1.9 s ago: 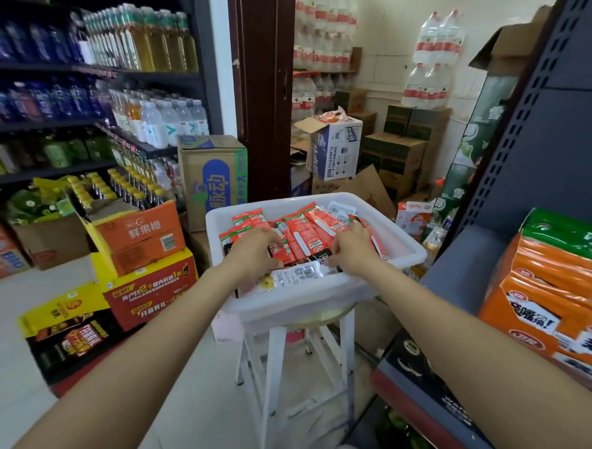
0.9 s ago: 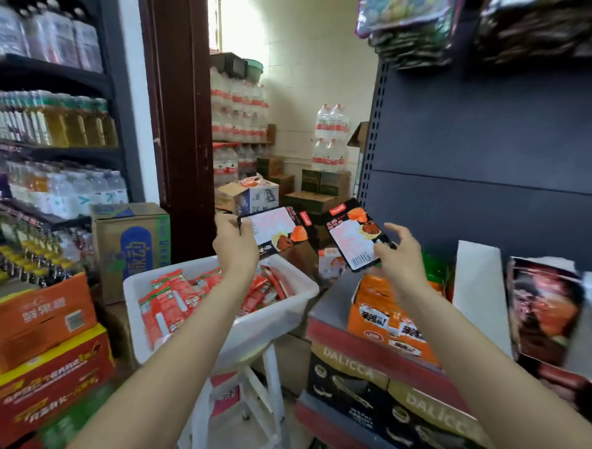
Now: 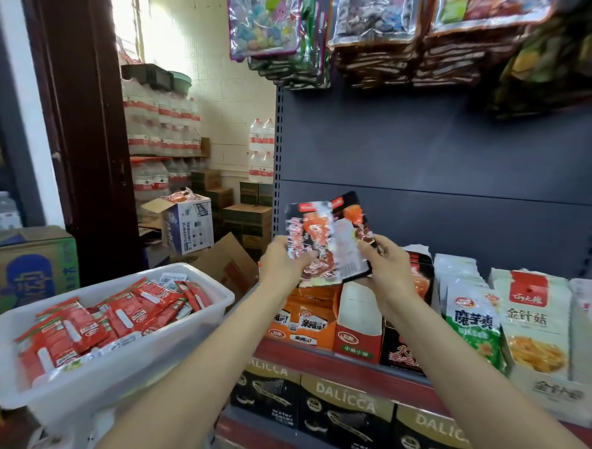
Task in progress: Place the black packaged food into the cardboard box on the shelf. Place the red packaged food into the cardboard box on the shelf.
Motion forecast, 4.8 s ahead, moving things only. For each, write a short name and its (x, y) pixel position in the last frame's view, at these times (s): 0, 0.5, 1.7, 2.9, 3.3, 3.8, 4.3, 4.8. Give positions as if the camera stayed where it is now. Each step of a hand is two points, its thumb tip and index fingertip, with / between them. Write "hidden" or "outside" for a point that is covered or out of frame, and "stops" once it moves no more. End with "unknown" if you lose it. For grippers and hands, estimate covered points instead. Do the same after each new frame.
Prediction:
black snack packet: (312, 243) (336, 232) (425, 255) (411, 296) stops
black snack packet: (351, 236) (314, 216) (409, 234) hidden hidden hidden hidden hidden
red snack packet: hidden hidden hidden hidden (157, 294) (154, 293) (158, 260) (227, 265)
red snack packet: hidden hidden hidden hidden (185, 287) (184, 291) (203, 265) (263, 250)
left hand: (314, 248)/(300, 241) (333, 234)/(331, 222) (408, 273)/(397, 273) (289, 266)/(288, 263) (143, 293)/(144, 286) (166, 301)/(156, 304) (139, 244)/(143, 252) (207, 228)/(211, 233)
right hand: (361, 238)/(353, 235) (346, 259)/(331, 230) (424, 261)/(430, 231) (307, 269)/(299, 263) (185, 295)/(190, 280) (189, 297)/(188, 295) (208, 259)/(201, 255) (265, 247)/(269, 231)

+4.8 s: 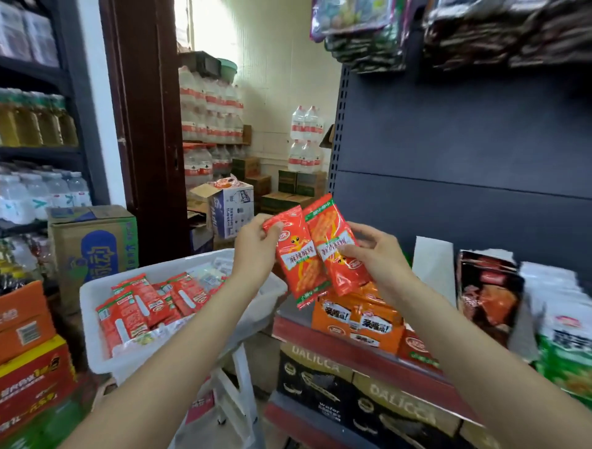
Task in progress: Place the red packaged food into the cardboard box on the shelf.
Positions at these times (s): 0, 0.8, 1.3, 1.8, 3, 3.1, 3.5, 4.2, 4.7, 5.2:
red snack packet: (298, 256) (419, 241) (432, 229) (423, 229) (436, 230) (441, 245) (430, 274) (435, 277) stops
red snack packet: (335, 244) (476, 226) (460, 228) (446, 255) (433, 283) (432, 289) hidden hidden hidden hidden
left hand: (278, 217)/(282, 223) (400, 197)/(393, 199) (419, 190)/(413, 191) (413, 192)/(408, 191) (431, 197)/(430, 198) (442, 213)/(443, 213) (433, 240)/(437, 231) (282, 249)/(287, 249) (210, 307)/(197, 284) (196, 280)/(196, 282)
right hand: (338, 241)/(341, 224) (489, 227)/(509, 206) (470, 203)/(466, 193) (457, 225)/(452, 219) (462, 243)/(457, 241) (464, 243)/(458, 241) (463, 239)/(454, 239) (313, 248)/(303, 241) (209, 303)/(215, 289) (210, 308)/(224, 276)

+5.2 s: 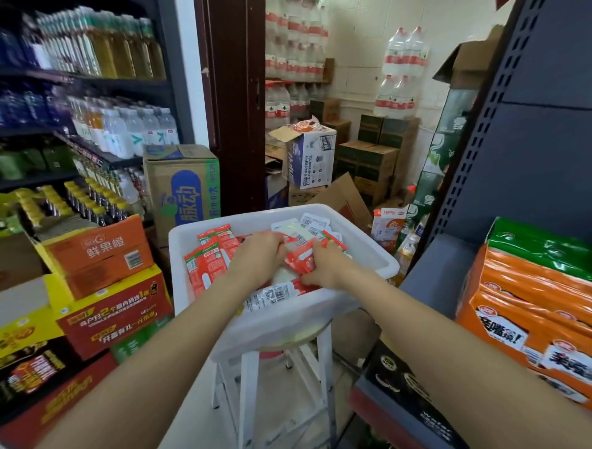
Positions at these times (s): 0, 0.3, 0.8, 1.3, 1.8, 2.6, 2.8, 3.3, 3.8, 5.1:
red snack packet: (285, 243) (266, 212) (374, 252) outside outside outside outside outside outside outside
red snack packet: (304, 256) (328, 224) (417, 241) outside outside outside hidden hidden hidden hidden
left hand: (285, 241)/(284, 244) (255, 204)/(263, 197) (366, 176)/(371, 170) outside outside outside outside outside outside (255, 251)/(255, 259)
right hand: (298, 276)/(313, 239) (329, 225)/(325, 215) (442, 198)/(442, 185) outside outside outside outside outside outside (313, 272)/(311, 268)

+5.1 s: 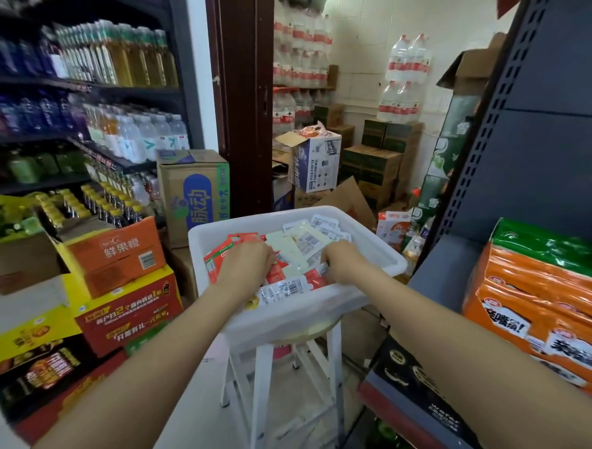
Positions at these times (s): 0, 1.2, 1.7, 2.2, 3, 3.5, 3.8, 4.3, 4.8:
red snack packet: (274, 269) (460, 203) (576, 189) outside outside outside outside outside outside
red snack packet: (316, 277) (479, 205) (553, 231) outside outside outside hidden hidden hidden
left hand: (271, 249)/(271, 257) (456, 204)/(439, 201) (532, 196)/(521, 187) outside outside outside outside outside (562, 223)/(559, 225)
right hand: (325, 269)/(323, 266) (471, 250)/(461, 239) (581, 187)/outside outside outside outside outside outside outside

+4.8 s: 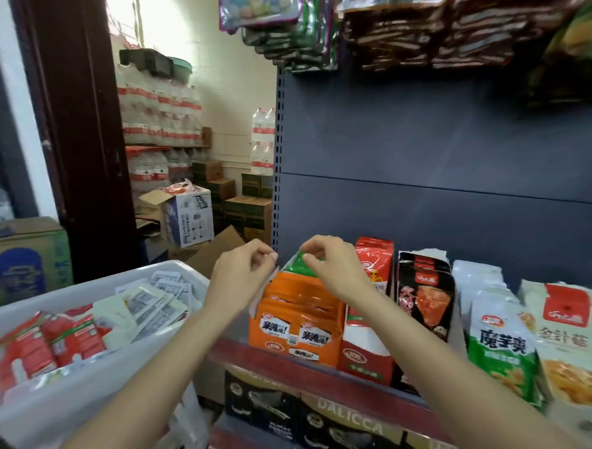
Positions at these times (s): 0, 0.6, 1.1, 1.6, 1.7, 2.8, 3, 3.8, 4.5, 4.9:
red snack packet: hidden (85, 331) (94, 329) (131, 311) (136, 303) (309, 270) (352, 261) (383, 272) (371, 290) (370, 320)
red snack packet: hidden hidden hidden (82, 337) (83, 324) (264, 272) (303, 267) (327, 264) (342, 255) (390, 252)
left hand: (272, 251)/(274, 253) (103, 337)/(84, 330) (94, 301)/(93, 298) (72, 326)/(74, 319) (77, 307)/(77, 302) (266, 253)/(267, 248) (308, 246)/(302, 240) (332, 246)/(320, 235) (344, 238)/(333, 237) (394, 276)/(388, 241)
right hand: (304, 253)/(298, 248) (124, 325)/(134, 293) (96, 334)/(96, 332) (135, 300)/(130, 300) (141, 285)/(137, 288) (305, 262)/(302, 260) (341, 285)/(338, 252) (379, 243)/(372, 231) (373, 241)/(369, 236) (392, 224)/(384, 230)

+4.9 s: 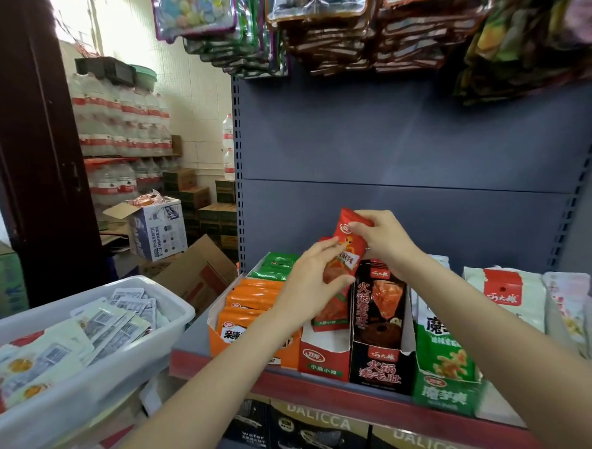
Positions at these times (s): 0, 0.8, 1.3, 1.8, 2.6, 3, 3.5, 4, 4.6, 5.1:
red snack packet: (347, 250) (332, 294) (321, 296) stops
red snack packet: hidden hidden hidden hidden (46, 333) (53, 346) (53, 340) (65, 345) (113, 311) (176, 275)
red snack packet: hidden hidden hidden hidden hidden hidden outside outside (61, 302) (200, 251)
left hand: (351, 273)/(345, 239) (322, 264)/(325, 247) (283, 267)/(285, 251) (68, 333)/(55, 325) (40, 325)/(49, 326) (40, 322)/(43, 323) (24, 341)/(34, 343) outside (55, 296)/(48, 299) (187, 314)/(180, 282)
right hand: (348, 222)/(341, 228) (333, 257)/(328, 248) (300, 263)/(290, 252) (127, 323)/(131, 301) (118, 334)/(114, 326) (150, 328)/(150, 323) (44, 354)/(55, 328) (73, 346)/(81, 320) (131, 293)/(121, 298) (198, 259)/(214, 251)

